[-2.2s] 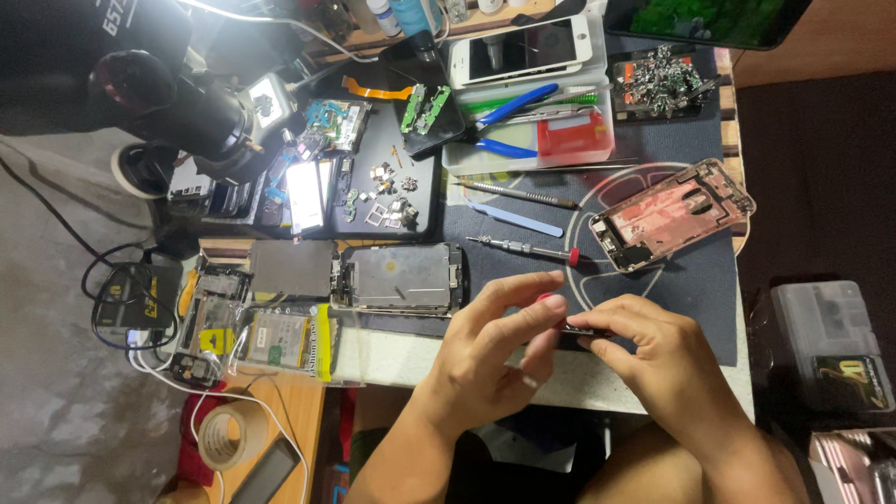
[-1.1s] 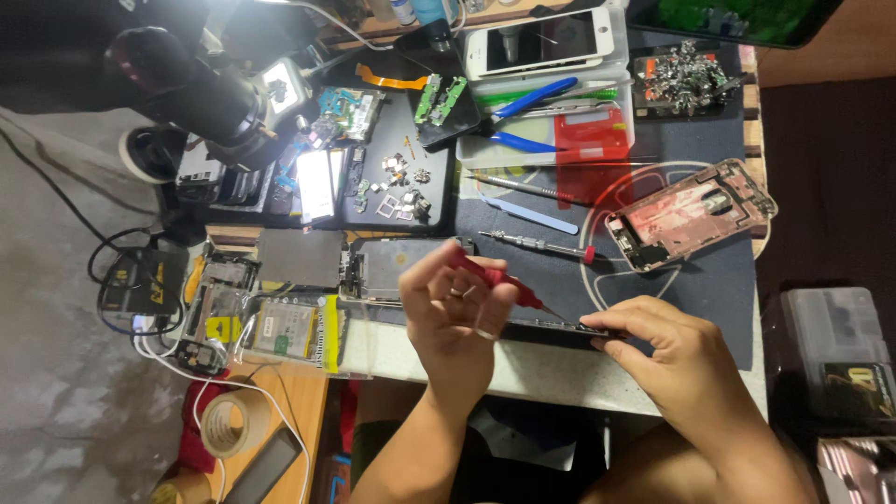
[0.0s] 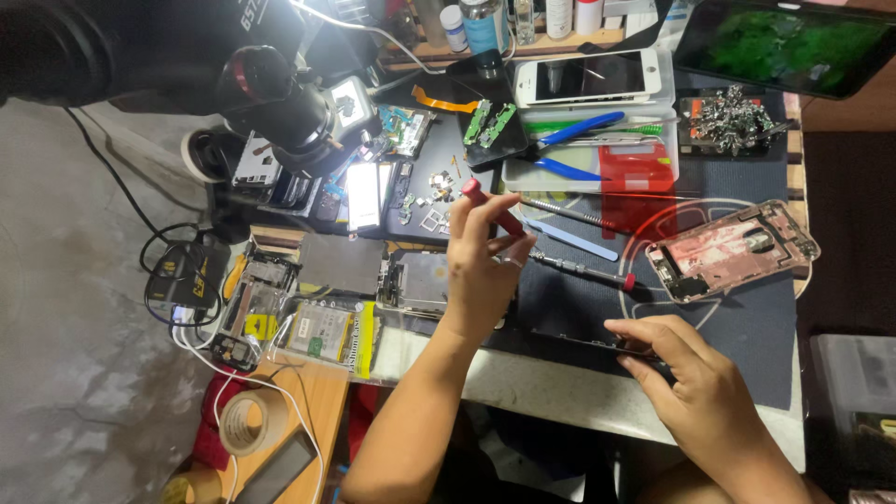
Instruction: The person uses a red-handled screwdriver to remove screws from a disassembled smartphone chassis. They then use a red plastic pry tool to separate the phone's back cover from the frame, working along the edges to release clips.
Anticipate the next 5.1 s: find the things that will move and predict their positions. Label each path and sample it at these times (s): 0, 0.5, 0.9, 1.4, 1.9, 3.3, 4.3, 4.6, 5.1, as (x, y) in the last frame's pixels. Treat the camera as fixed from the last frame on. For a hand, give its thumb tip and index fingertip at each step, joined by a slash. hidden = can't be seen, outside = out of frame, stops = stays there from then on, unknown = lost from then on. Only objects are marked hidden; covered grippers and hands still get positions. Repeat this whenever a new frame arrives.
red-handled precision screwdriver: (507, 221) (508, 219) (505, 218) (487, 312) (482, 324) (450, 324) (476, 329) (486, 320) (493, 326)
black phone screen assembly with metal backplate: (591, 343) (586, 344) (584, 342) (583, 347) (581, 348) (603, 340) (608, 332) (600, 343) (595, 351)
left hand: (533, 239)/(515, 197) (535, 249)/(518, 186) (533, 245)/(511, 184) (515, 351)/(508, 321) (493, 344)/(496, 335) (446, 312)/(420, 279) (483, 331)/(466, 321) (494, 331)/(467, 309) (508, 342)/(455, 310)
right hand: (623, 365)/(614, 324) (620, 366)/(612, 328) (620, 365)/(612, 329) (616, 366)/(609, 332) (601, 383)/(600, 333) (650, 348)/(645, 298) (649, 340)/(648, 308) (641, 351)/(637, 327) (646, 369)/(617, 337)

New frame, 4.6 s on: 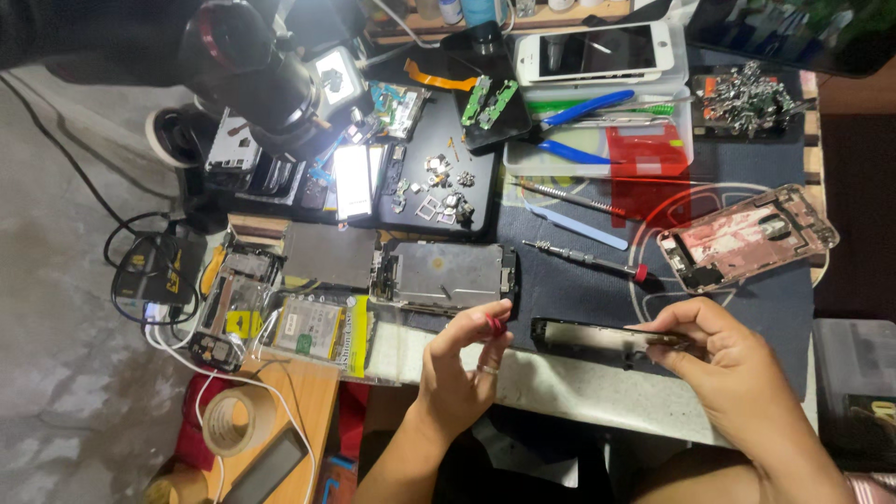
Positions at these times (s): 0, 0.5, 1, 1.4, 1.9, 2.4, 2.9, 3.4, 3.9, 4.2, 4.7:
red-handled precision screwdriver: (497, 325) (510, 334) (545, 343) (546, 343) (552, 346) (566, 343) (582, 340) (599, 337) stops
left hand: (505, 335)/(477, 315) (524, 349)/(470, 319) (555, 356)/(516, 326) (558, 354)/(519, 331) (563, 357)/(531, 330) (593, 361)/(601, 324) (603, 354)/(617, 318) (583, 364)/(611, 330) (602, 357)/(614, 312) (596, 362)/(616, 320) (584, 348)/(607, 309)
right hand: (653, 350)/(649, 325) (659, 369)/(628, 336) (638, 368)/(607, 341) stops

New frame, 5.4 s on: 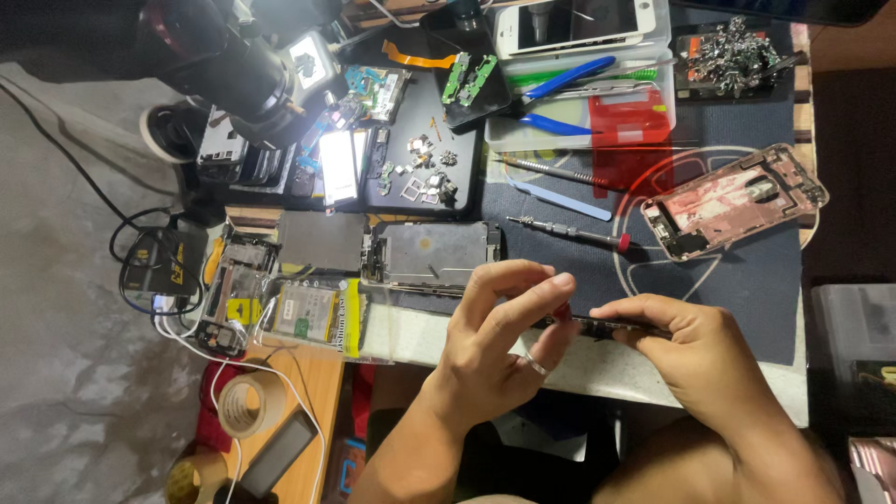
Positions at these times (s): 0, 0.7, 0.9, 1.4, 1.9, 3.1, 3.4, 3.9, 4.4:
red-handled precision screwdriver: (561, 307) (530, 285) (503, 245) (501, 182) (503, 180) (541, 302) (547, 301) (554, 303) (565, 298)
left hand: (567, 320)/(570, 277) (542, 298)/(501, 255) (507, 253)/(471, 217) (525, 207)/(520, 141) (532, 214)/(509, 130) (552, 318)/(516, 280) (561, 320)/(534, 283) (569, 322)/(545, 282) (563, 320)/(572, 286)
right hand: (632, 341)/(600, 316) (631, 338)/(600, 313) (626, 335)/(600, 316) (636, 336)/(601, 313) (630, 335)/(597, 311) (611, 341)/(575, 307) stops

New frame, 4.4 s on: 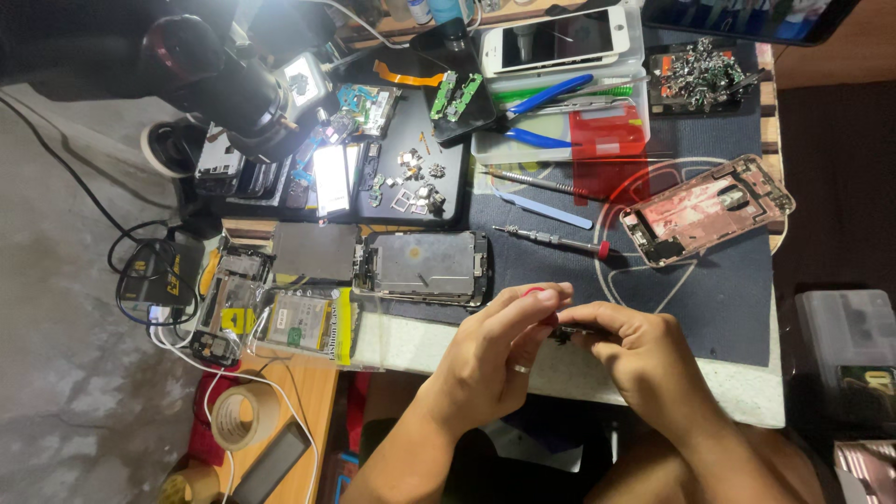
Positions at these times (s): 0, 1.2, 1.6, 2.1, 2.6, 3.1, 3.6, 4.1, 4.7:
red-handled precision screwdriver: (543, 304) (544, 301) (543, 300) (544, 303) (548, 308) (542, 305) (491, 264) (486, 184) (485, 187)
black phone screen assembly with metal backplate: (566, 330) (569, 329) (565, 332) (567, 328) (565, 328) (562, 329) (542, 329) stops
left hand: (543, 326)/(547, 292) (559, 333)/(556, 297) (551, 328)/(550, 292) (552, 333)/(551, 296) (561, 335)/(552, 291) (547, 325)/(542, 285) (500, 275)/(493, 255) (505, 217)/(503, 165) (505, 229)/(503, 161)

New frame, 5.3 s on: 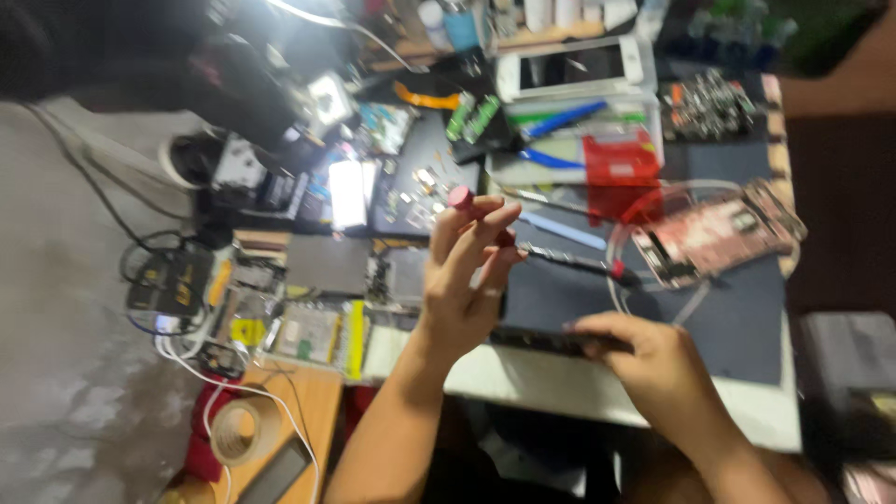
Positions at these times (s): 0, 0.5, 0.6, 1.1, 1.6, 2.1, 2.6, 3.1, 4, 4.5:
red-handled precision screwdriver: (493, 230) (570, 331) (576, 329) (581, 331) (578, 330) (579, 329) (577, 327) (575, 329) (602, 325) (606, 336)
black phone screen assembly with metal backplate: (546, 342) (586, 339) (587, 339) (586, 343) (587, 343) (587, 343) (585, 343) (585, 346) (602, 348) (603, 347)
left hand: (507, 252)/(511, 214) (573, 347)/(550, 308) (578, 346)/(558, 309) (579, 343)/(563, 310) (578, 345)/(564, 310) (579, 344)/(569, 307) (575, 344)/(561, 308) (574, 343)/(557, 310) (603, 356)/(621, 315) (603, 350)/(609, 313)

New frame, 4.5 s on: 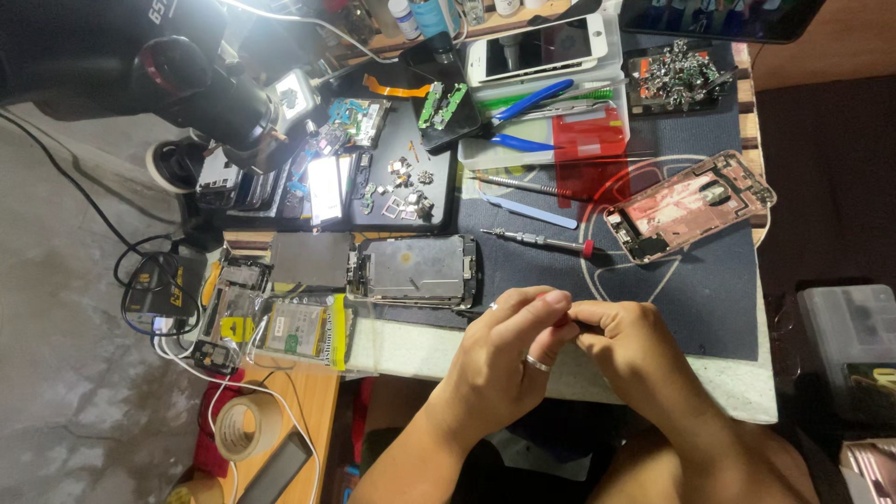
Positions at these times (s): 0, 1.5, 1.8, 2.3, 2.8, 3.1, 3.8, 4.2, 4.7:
red-handled precision screwdriver: (561, 314) (560, 310) (550, 305) (454, 212) (470, 192) (471, 195) (432, 243) (456, 306) (448, 298)
black phone screen assembly with metal backplate: (580, 328) (562, 327) (559, 324) (526, 324) (519, 323) (518, 326) (522, 327) (534, 330) (534, 329)
left hand: (564, 329)/(557, 289) (556, 324)/(553, 287) (559, 318)/(542, 278) (463, 221)/(454, 200) (495, 226)/(476, 178) (495, 232)/(477, 177) (449, 261)/(451, 249) (488, 323)/(484, 308) (487, 319)/(482, 311)

